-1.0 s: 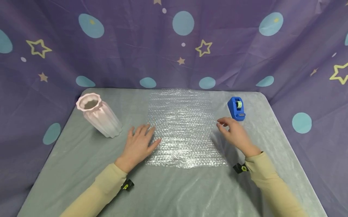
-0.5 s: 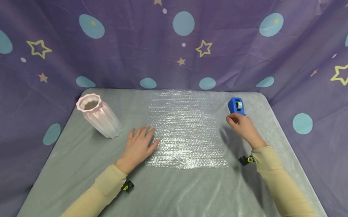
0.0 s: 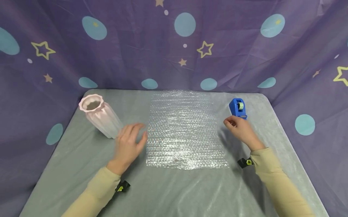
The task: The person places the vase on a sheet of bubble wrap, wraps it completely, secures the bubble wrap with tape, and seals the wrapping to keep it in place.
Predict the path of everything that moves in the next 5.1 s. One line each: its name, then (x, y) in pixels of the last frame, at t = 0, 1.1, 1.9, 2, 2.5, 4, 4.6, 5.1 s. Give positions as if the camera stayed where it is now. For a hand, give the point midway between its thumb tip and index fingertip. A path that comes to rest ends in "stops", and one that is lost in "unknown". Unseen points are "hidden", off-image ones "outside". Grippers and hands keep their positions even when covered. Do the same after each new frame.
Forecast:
pink and white ribbed vase: (103, 118) (104, 118) (108, 118) (111, 118) (129, 119) (182, 123) (183, 122) (184, 125)
left hand: (140, 128) (90, 106) (98, 104) (101, 104) (119, 105) (174, 109) (170, 109) (166, 109)
right hand: (220, 121) (217, 125) (216, 126) (216, 126) (213, 126) (183, 132) (186, 134) (191, 135)

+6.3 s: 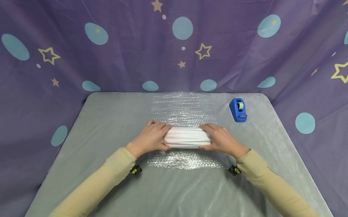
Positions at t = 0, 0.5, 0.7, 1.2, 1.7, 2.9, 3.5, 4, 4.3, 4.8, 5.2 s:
pink and white ribbed vase: (184, 137) (184, 142) (185, 145) stops
left hand: (167, 138) (168, 143) (168, 145) (171, 148) (177, 155) (177, 146) (178, 146) (178, 147) (178, 148) (180, 146) (182, 149)
right hand: (196, 138) (197, 143) (197, 145) (197, 147) (191, 150) (185, 147) (186, 151) (187, 143) (187, 145) stops

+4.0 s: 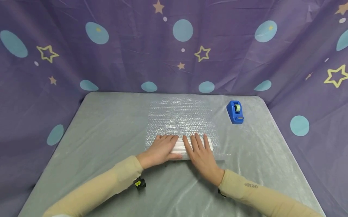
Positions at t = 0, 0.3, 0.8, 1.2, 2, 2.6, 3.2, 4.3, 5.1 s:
right hand: (185, 143) (186, 145) (184, 148) (184, 147) (184, 143) (185, 150) (185, 149) (185, 144) (184, 151)

